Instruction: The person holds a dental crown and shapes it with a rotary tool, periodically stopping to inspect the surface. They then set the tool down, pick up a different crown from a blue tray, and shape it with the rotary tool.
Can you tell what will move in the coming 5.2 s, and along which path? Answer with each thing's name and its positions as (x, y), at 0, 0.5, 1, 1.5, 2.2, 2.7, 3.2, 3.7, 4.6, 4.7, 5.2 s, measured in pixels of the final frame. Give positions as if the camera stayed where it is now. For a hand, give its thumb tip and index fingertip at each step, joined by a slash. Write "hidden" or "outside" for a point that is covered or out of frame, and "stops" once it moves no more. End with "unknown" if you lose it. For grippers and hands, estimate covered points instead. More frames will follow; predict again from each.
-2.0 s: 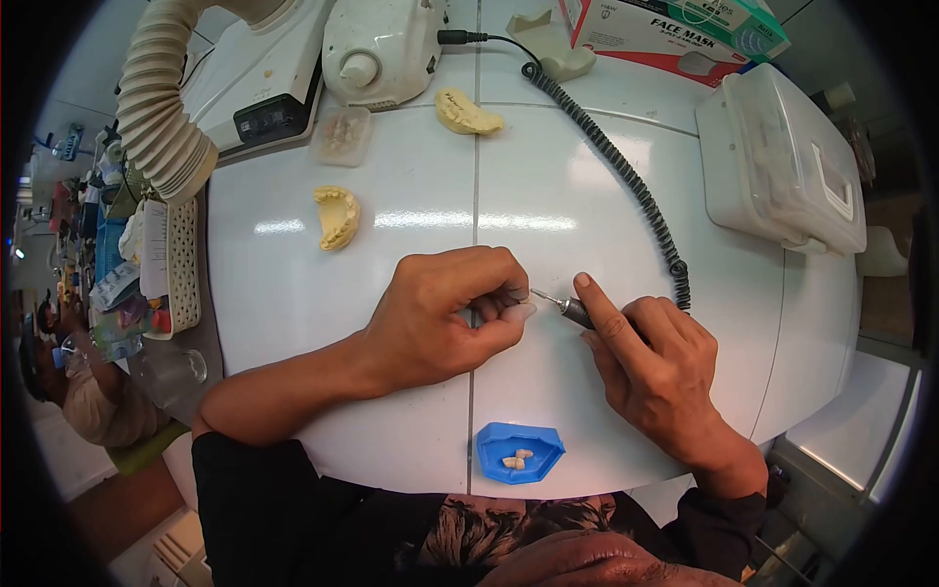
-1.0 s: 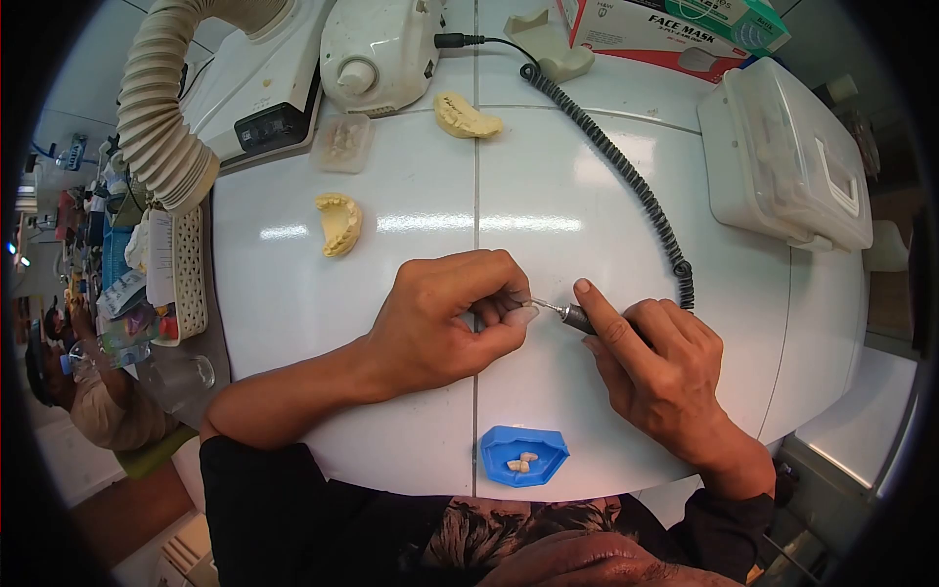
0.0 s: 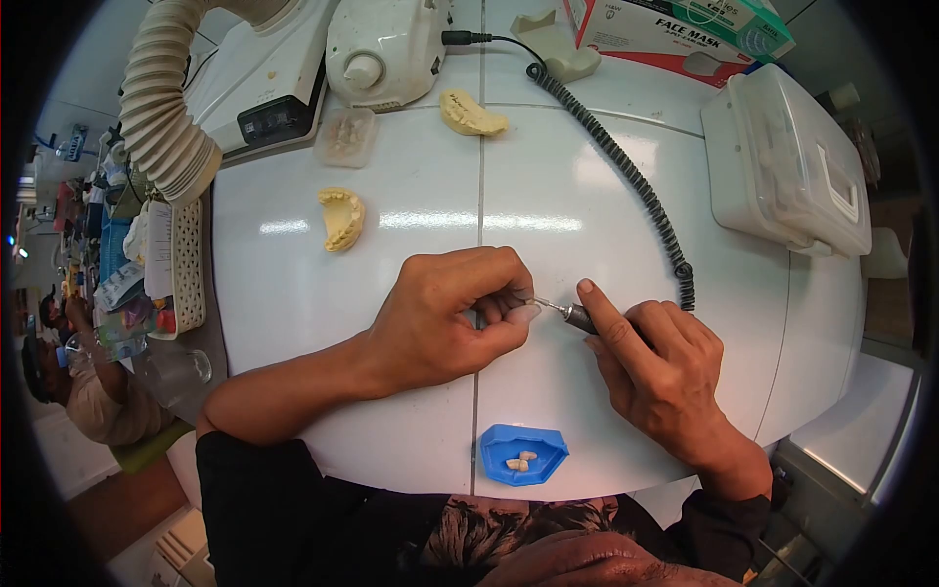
left hand: (524, 318)/(517, 300) (520, 319)/(517, 302) (523, 320)/(517, 304) (525, 312)/(533, 281) (521, 313)/(525, 290) (518, 318)/(534, 291) (516, 315)/(532, 293) (518, 315)/(532, 291) (530, 318)/(521, 298) (526, 317)/(516, 302) (521, 317)/(515, 306)

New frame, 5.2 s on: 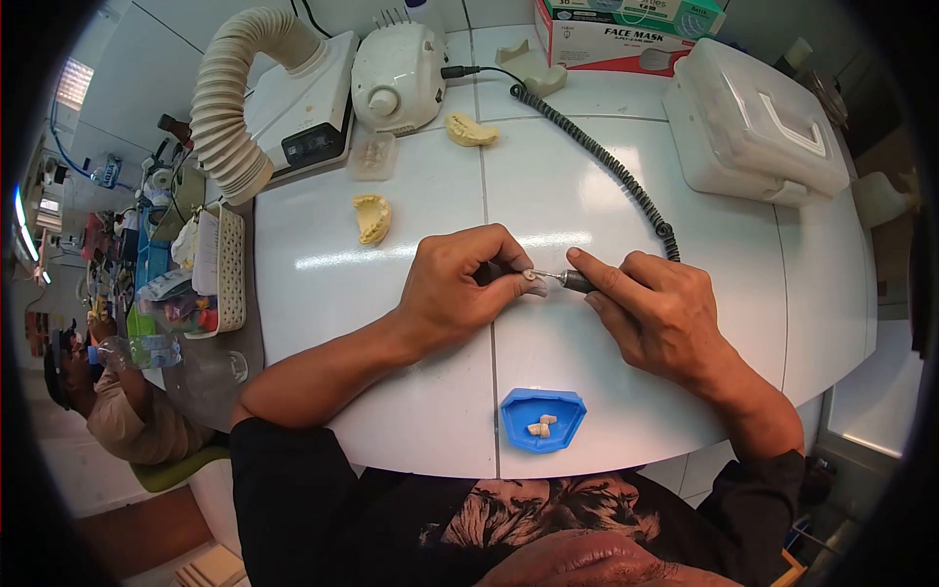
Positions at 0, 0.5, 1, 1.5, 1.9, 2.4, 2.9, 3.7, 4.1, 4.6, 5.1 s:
dark rotary handpiece with coiled cord: (584, 282) (583, 284) (585, 293) (582, 296) (583, 294) (584, 295) (584, 292) (582, 294) (598, 273) stops
left hand: (524, 280)/(518, 271) (523, 279)/(519, 271) (530, 299)/(515, 288) (528, 299)/(513, 293) (529, 297)/(509, 291) (528, 297)/(511, 291) (526, 296)/(509, 291) (524, 299)/(515, 289) (528, 281)/(519, 263) (528, 277)/(526, 270) (531, 287)/(516, 274)
right hand: (596, 301)/(577, 254) (595, 301)/(575, 256) (598, 311)/(575, 262) (595, 313)/(570, 267) (597, 312)/(572, 268) (599, 309)/(575, 268) (599, 307)/(576, 265) (598, 309)/(578, 267) (608, 289)/(596, 252) (616, 293)/(606, 260) (614, 295)/(606, 262)

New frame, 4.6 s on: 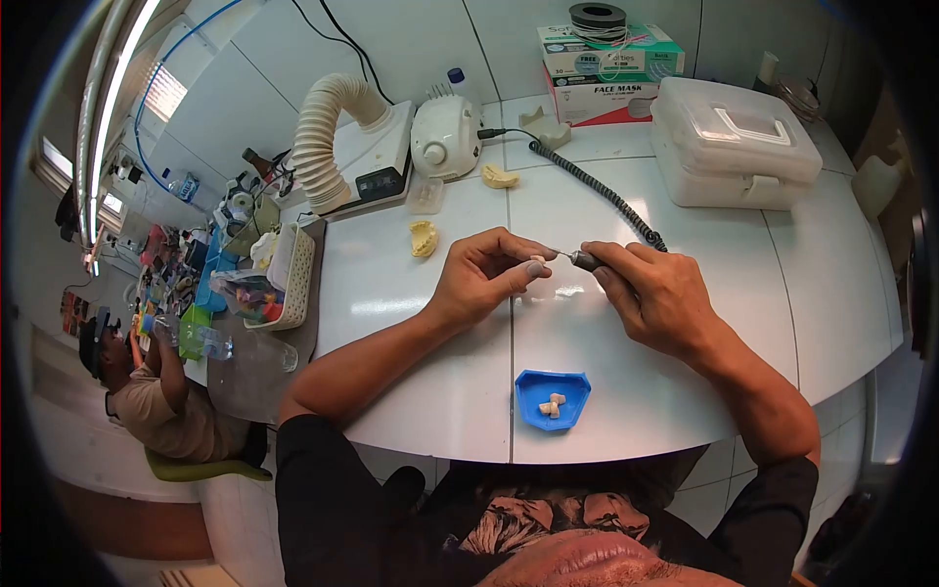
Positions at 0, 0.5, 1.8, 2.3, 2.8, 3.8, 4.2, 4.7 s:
small ivory dental crown: (537, 260) (532, 263) (546, 274) stops
right hand: (604, 275)/(593, 250) (603, 278)/(594, 252) (600, 291)/(585, 261) stops

